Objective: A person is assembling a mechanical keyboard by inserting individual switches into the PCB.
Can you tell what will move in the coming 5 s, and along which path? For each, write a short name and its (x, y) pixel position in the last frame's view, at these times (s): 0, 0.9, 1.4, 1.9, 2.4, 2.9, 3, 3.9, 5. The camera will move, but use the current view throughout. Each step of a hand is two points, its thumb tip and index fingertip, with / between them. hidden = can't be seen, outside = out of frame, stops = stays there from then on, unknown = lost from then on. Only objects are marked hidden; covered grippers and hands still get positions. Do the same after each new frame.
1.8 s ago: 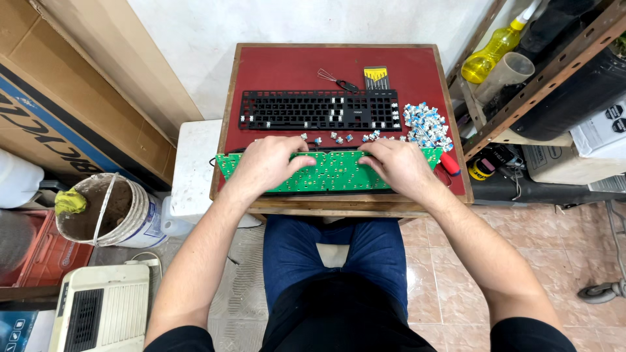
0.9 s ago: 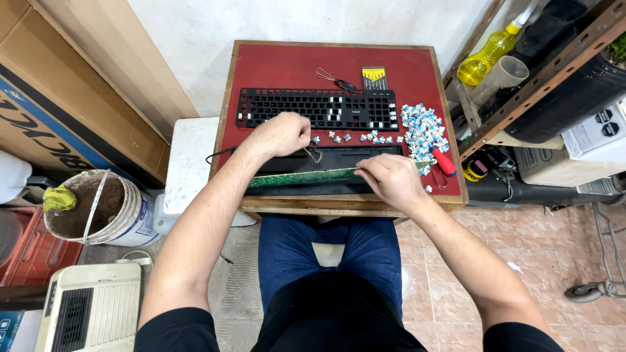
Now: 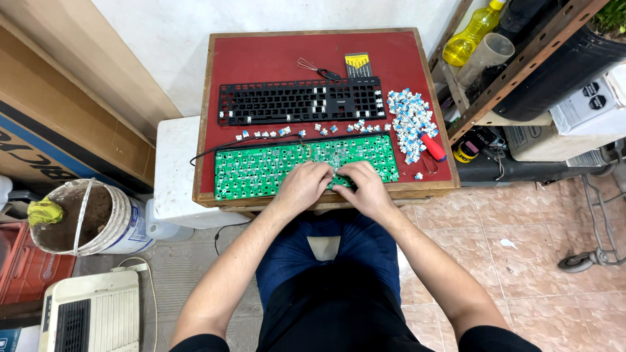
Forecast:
left hand: (330, 180)/(331, 176) (337, 178)/(334, 174) (334, 175)/(334, 171) (333, 175)/(335, 173) (334, 174)/(333, 173) (334, 176)/(332, 174) (334, 175)/(332, 174) (300, 199)/(305, 171) (296, 201)/(298, 158)
right hand: (335, 184)/(337, 171) (342, 174)/(338, 168) (342, 174)/(340, 170) (343, 173)/(340, 170) (342, 173)/(340, 171) (342, 173)/(343, 172) (342, 172)/(343, 172) (340, 194)/(338, 172) (322, 184)/(323, 144)

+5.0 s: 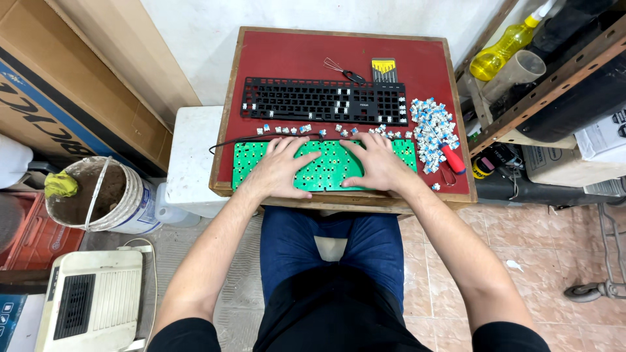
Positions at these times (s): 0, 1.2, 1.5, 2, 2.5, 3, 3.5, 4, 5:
left hand: (311, 197)/(318, 155) (318, 191)/(317, 153) (316, 182)/(316, 154) (314, 174)/(316, 153) (312, 171)/(315, 153) (309, 169)/(308, 150) (306, 163)/(303, 145) (305, 165)/(302, 145) (278, 157)/(272, 141)
right hand: (339, 183)/(344, 143) (335, 184)/(339, 147) (336, 183)/(339, 149) (338, 180)/(341, 151) (340, 177)/(348, 151) (344, 177)/(359, 151) (346, 178)/(360, 155) (360, 181)/(372, 164) (365, 170)/(380, 160)

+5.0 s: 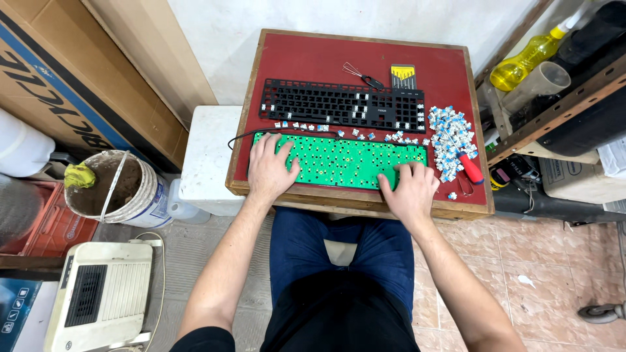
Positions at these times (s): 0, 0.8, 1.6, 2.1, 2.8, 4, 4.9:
black keyboard switch plate: (342, 106) (342, 105) (343, 100) (337, 133) (336, 162) stops
left hand: (294, 159)/(289, 143) (296, 160)/(293, 145) (295, 161)/(292, 146) (309, 166)/(298, 138) (314, 192)/(319, 144) (344, 175)/(338, 148) (343, 186)/(341, 146)
right hand: (380, 176)/(396, 167) (375, 130)/(376, 103) (379, 128)/(382, 102) (377, 165)/(378, 138) (374, 195)/(374, 167) (338, 173)/(347, 147) (392, 163)/(400, 147)

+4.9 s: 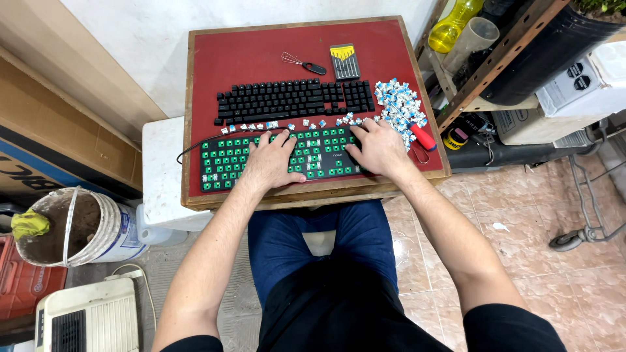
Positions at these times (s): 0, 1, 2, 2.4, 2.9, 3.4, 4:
left hand: (305, 179)/(295, 140) (307, 179)/(295, 140) (307, 180)/(295, 141) (307, 179)/(294, 140) (307, 180)/(293, 142) (300, 178)/(293, 144) (268, 184)/(272, 160)
right hand: (348, 146)/(354, 129) (415, 109)/(422, 107) (380, 170)/(379, 168) (380, 170)/(380, 168) (356, 170)/(357, 176) (322, 181)/(319, 176) (312, 182)/(314, 180)

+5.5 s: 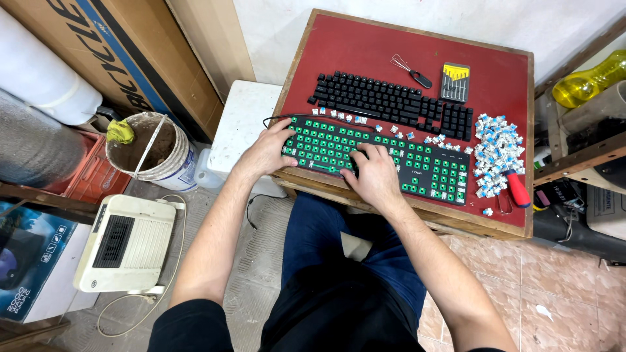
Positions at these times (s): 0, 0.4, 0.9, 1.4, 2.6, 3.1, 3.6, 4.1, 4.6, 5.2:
left hand: (297, 164)/(296, 131) (297, 165)/(300, 123) (295, 165)/(308, 125) (322, 143)/(332, 127) (372, 135)/(377, 131) (303, 108)/(309, 96) (303, 87)/(307, 81) (300, 100)/(307, 90) (302, 98)/(308, 88) (304, 100)/(310, 93)
right hand: (346, 171)/(352, 154) (346, 171)/(352, 155) (343, 171)/(349, 150) (344, 171)/(350, 150) (415, 148)/(414, 144) (409, 155)/(407, 151) (415, 161)/(413, 158) (476, 145)/(481, 129) stops

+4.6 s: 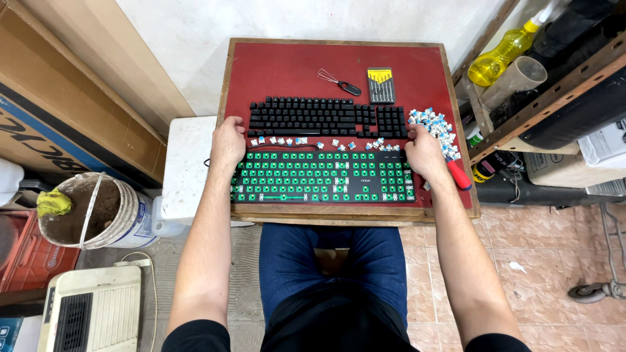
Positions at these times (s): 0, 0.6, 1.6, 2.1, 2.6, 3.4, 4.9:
left hand: (237, 133)/(241, 121) (239, 133)/(244, 125) (245, 119)/(248, 104) (255, 120)/(253, 101) (336, 156)/(342, 153) (332, 156)/(339, 155) (341, 160)/(344, 156)
right hand: (412, 144)/(410, 129) (411, 143)/(410, 128) (407, 125)/(404, 114) (395, 109)/(392, 103) (379, 91)/(374, 88) (380, 89)/(377, 87) (376, 131)/(376, 117)

